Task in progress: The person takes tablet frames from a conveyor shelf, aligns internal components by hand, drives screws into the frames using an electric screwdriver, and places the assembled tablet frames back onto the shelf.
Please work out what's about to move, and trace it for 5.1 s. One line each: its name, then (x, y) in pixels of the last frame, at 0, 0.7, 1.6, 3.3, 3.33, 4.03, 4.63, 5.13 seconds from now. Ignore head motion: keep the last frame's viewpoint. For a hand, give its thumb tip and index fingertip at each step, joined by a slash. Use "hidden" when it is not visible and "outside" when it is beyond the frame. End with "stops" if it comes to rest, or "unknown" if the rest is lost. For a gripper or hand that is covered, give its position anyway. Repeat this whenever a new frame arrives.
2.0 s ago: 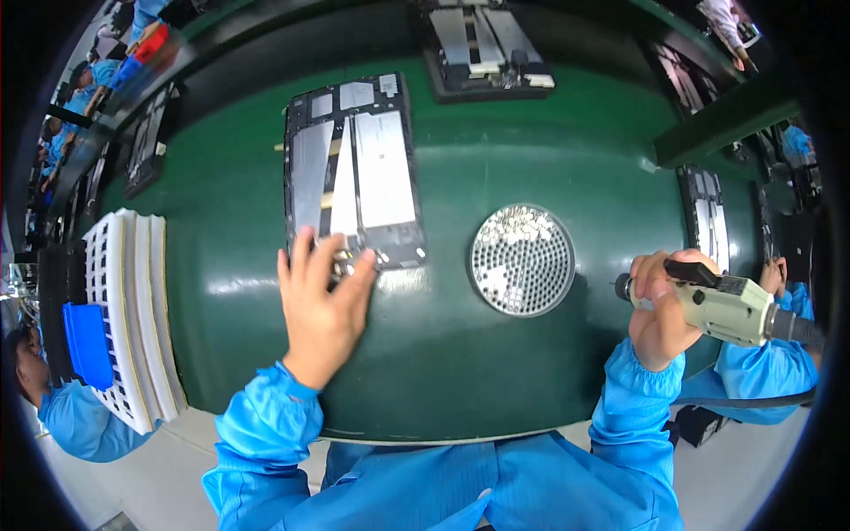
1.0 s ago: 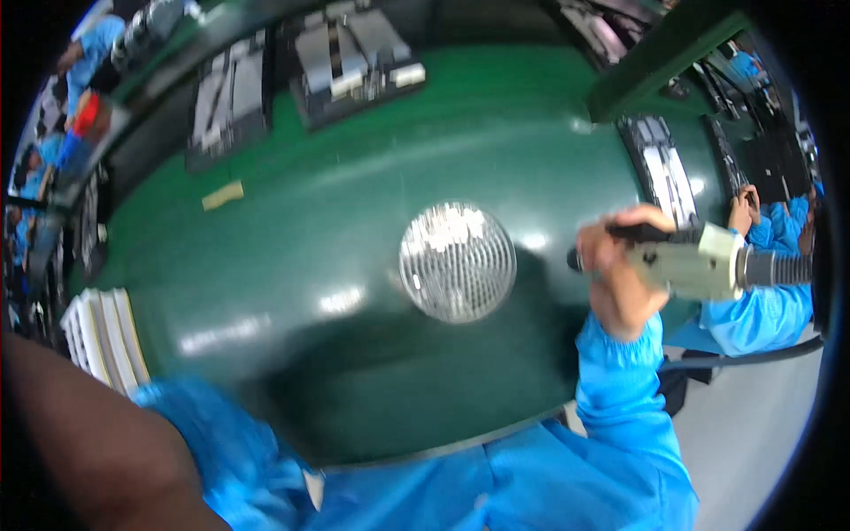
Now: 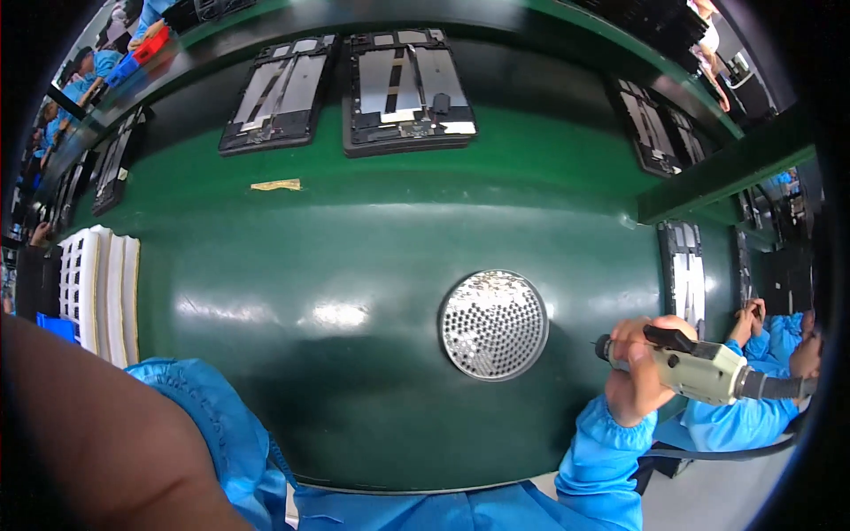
beige electric screwdriver: (691, 368) (670, 314) (661, 315) (571, 368) (571, 365) (569, 356) (524, 441) (499, 438)
black and silver tablet frame: (405, 90) (391, 84) (353, 310) (362, 281) stops
right hand: (636, 348)/(666, 318) (630, 323)/(654, 273) (622, 328)/(638, 277) (519, 360)/(537, 307) (521, 360)/(539, 306) (515, 354)/(538, 305) (479, 434)/(522, 395) (444, 423)/(481, 398)

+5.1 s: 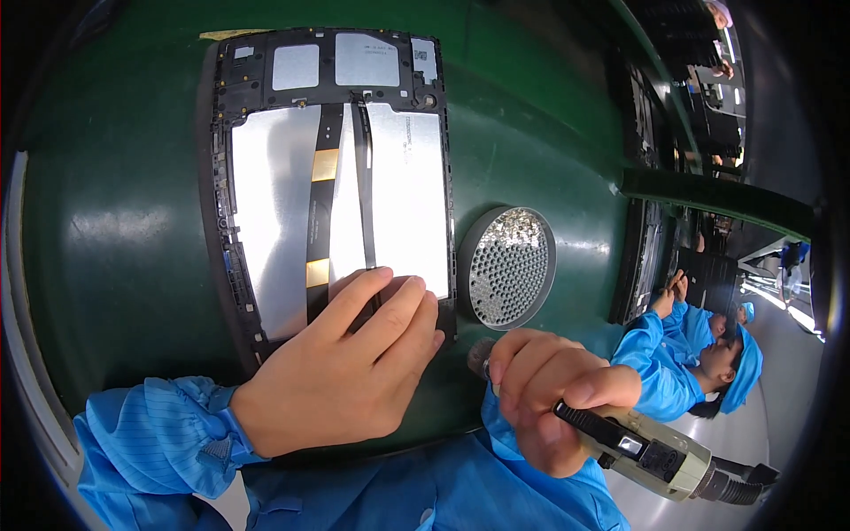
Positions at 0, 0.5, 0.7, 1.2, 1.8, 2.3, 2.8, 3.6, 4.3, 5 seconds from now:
beige electric screwdriver: (631, 441) (631, 437) (667, 367) (654, 346) (667, 374) (620, 471) (620, 472) (676, 374) (669, 353) (632, 296)
black and silver tablet frame: (335, 186) (336, 185) (338, 187) (333, 184) (335, 186) (358, 188) (379, 200) (352, 191) (354, 174) outside
black and silver tablet frame: (643, 113) (643, 113) (643, 113) (643, 113) (643, 113) (643, 113) (643, 113) (643, 113) (643, 113) (621, 77)
left hand: (408, 359)/(422, 334) (407, 356)/(423, 332) (403, 354)/(423, 333) (406, 357)/(421, 334) (393, 348)/(397, 296) (414, 356)/(426, 295) (429, 356)/(436, 310) (384, 376)/(398, 366) (303, 328)/(341, 298) (559, 111)/(582, 79)
right hand: (539, 425)/(584, 390) (531, 419)/(585, 384) (599, 349)/(639, 299) (574, 322)/(608, 272) (607, 362)/(650, 309) (505, 451)/(564, 427) (510, 443)/(564, 419) (644, 364)/(671, 329) (637, 328)/(655, 303) (600, 282)/(623, 268)

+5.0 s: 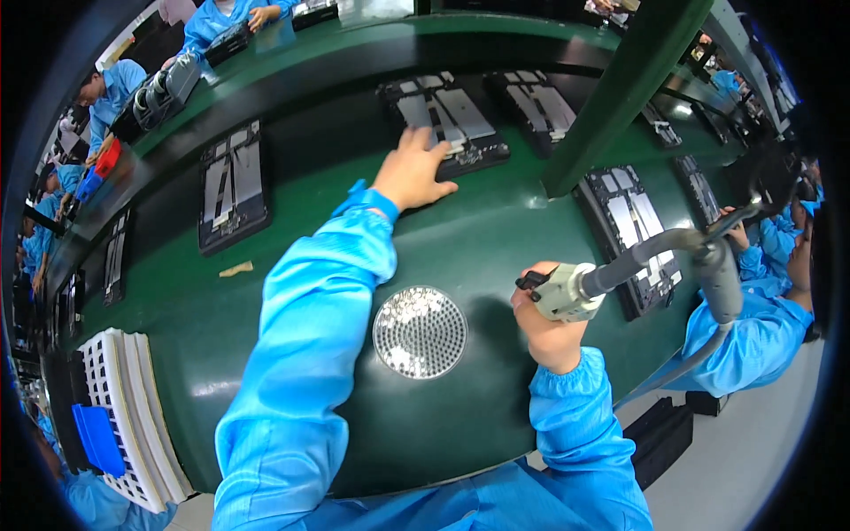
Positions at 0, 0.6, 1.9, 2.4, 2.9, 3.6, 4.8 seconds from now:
beige electric screwdriver: (564, 292) (577, 291) (575, 291) (579, 299) (431, 365) (389, 346) (370, 392)
black and silver tablet frame: (445, 122) (331, 252) (277, 341) (283, 338) (293, 319) (300, 316) (309, 315)
left hand: (445, 184)/(442, 144) (315, 306)/(342, 267) (352, 414)/(350, 399) (341, 422)/(353, 405) (350, 407)/(370, 389) (357, 405)/(372, 390) (369, 401)/(380, 387)
right hand: (514, 303)/(528, 275) (529, 299)/(543, 272) (520, 296)/(529, 267) (526, 300)/(536, 270) (410, 369)/(407, 322) (381, 359)/(379, 318) (370, 403)/(366, 366)

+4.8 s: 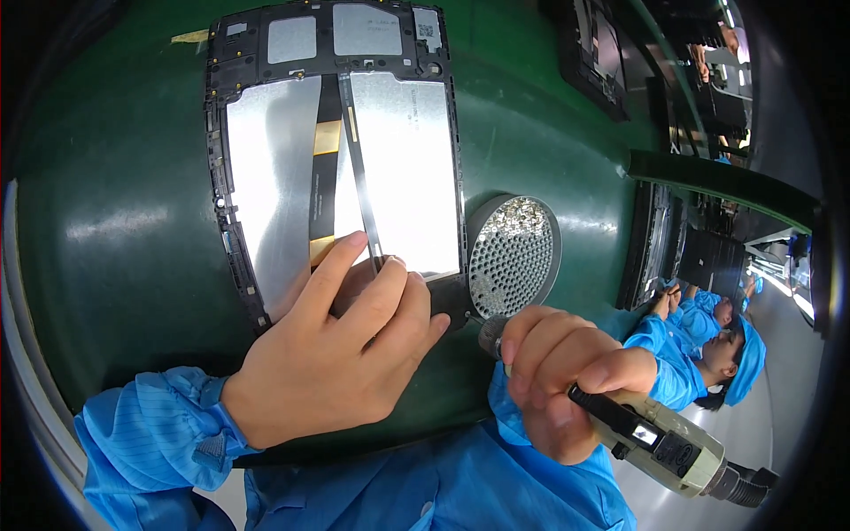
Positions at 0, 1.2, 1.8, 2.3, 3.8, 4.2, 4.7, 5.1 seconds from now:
beige electric screwdriver: (637, 431) (651, 374) (667, 403) (604, 486) (674, 372) (683, 352) (665, 331) (659, 327)
black and silver tablet frame: (337, 166) (328, 166) (332, 165) (335, 163) (321, 171) (320, 162) (273, 132) outside
left hand: (402, 340)/(425, 321) (390, 347)/(417, 327) (384, 342)/(406, 314) (380, 348)/(387, 306) (364, 360)/(375, 350) (365, 351)/(388, 334) (317, 300)/(317, 233) (222, 18)/outside
right hand: (533, 406)/(598, 376) (571, 352)/(612, 300) (609, 392)/(665, 339) (498, 460)/(571, 431) (638, 357)/(670, 321) (646, 324)/(679, 289) (629, 302)/(660, 286) (620, 296)/(653, 287)

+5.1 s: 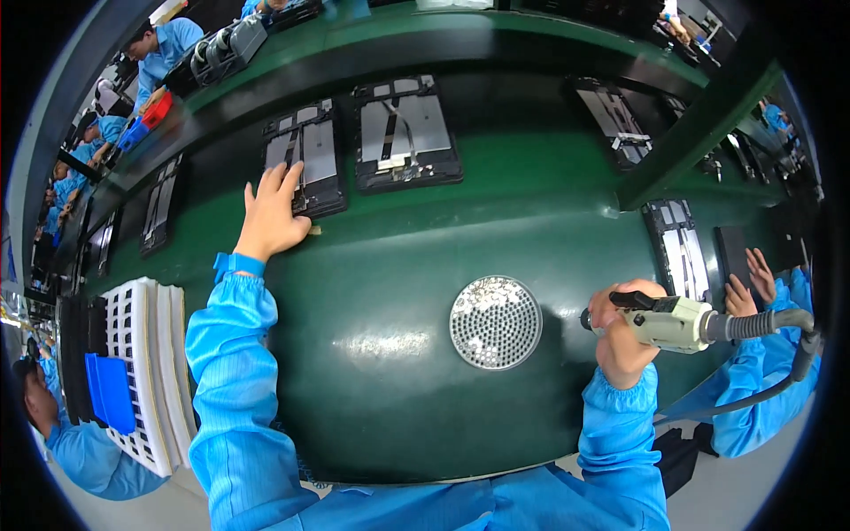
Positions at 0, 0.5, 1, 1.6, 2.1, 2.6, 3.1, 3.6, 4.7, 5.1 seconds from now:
beige electric screwdriver: (664, 323) (625, 288) (628, 289) (650, 284) (661, 292) (655, 278) (505, 337) (488, 333) (470, 385) (457, 385)
black and silver tablet frame: (304, 159) (271, 158) stops
black and silver tablet frame: (402, 133) (395, 120) (386, 136) (375, 309) (375, 308) (377, 304) (376, 293) (383, 294) stops
left hand: (301, 218)/(299, 166) (362, 175)/(380, 132) (334, 186)/(345, 146) (380, 408)/(382, 378) (415, 401)/(421, 391) (415, 407)/(415, 397) (415, 388)/(429, 371) (424, 388)/(435, 371) stops
right hand: (608, 314)/(627, 288) (582, 291)/(605, 261) (590, 291)/(606, 267) (596, 287)/(613, 261) (603, 292)/(619, 263) (614, 281)/(619, 236) (477, 353)/(485, 300) (466, 348)/(472, 303) (447, 392)/(469, 360) (439, 393)/(454, 361)

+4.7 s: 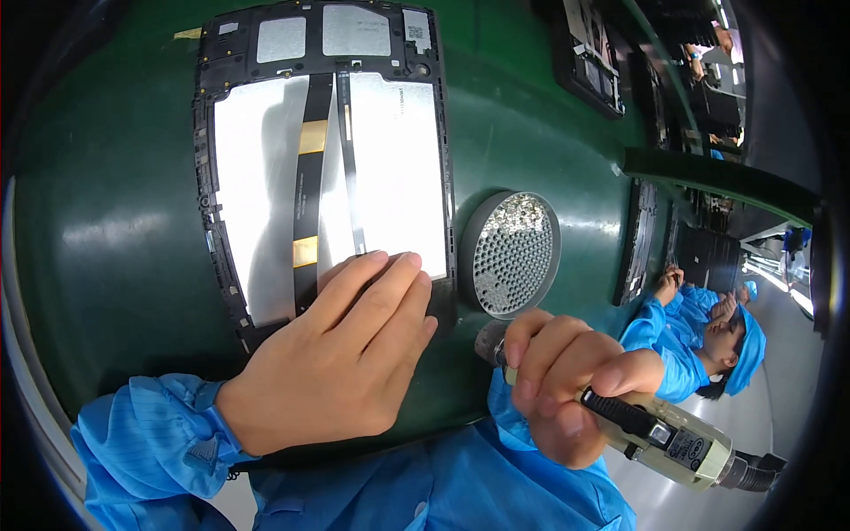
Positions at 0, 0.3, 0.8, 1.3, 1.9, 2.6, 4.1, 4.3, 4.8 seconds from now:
beige electric screwdriver: (644, 427) (633, 432) (657, 397) (656, 354) (654, 333) (635, 439) (682, 344) stops
black and silver tablet frame: (325, 170) (324, 170) (325, 175) (325, 169) (364, 165) (357, 164) (336, 179) (335, 183) (350, 175)
left hand: (396, 348)/(414, 321) (398, 345)/(415, 320) (397, 347)/(414, 322) (391, 349)/(418, 323) (414, 334)/(429, 318) (409, 339)/(411, 333) (386, 347)/(388, 332) (371, 346)/(375, 336) (337, 336)/(364, 294)
right hand: (553, 414)/(614, 377) (538, 416)/(595, 379) (571, 398)/(633, 349) (585, 347)/(620, 295) (582, 324)/(616, 279) (534, 436)/(607, 396) (651, 327)/(679, 295) stops

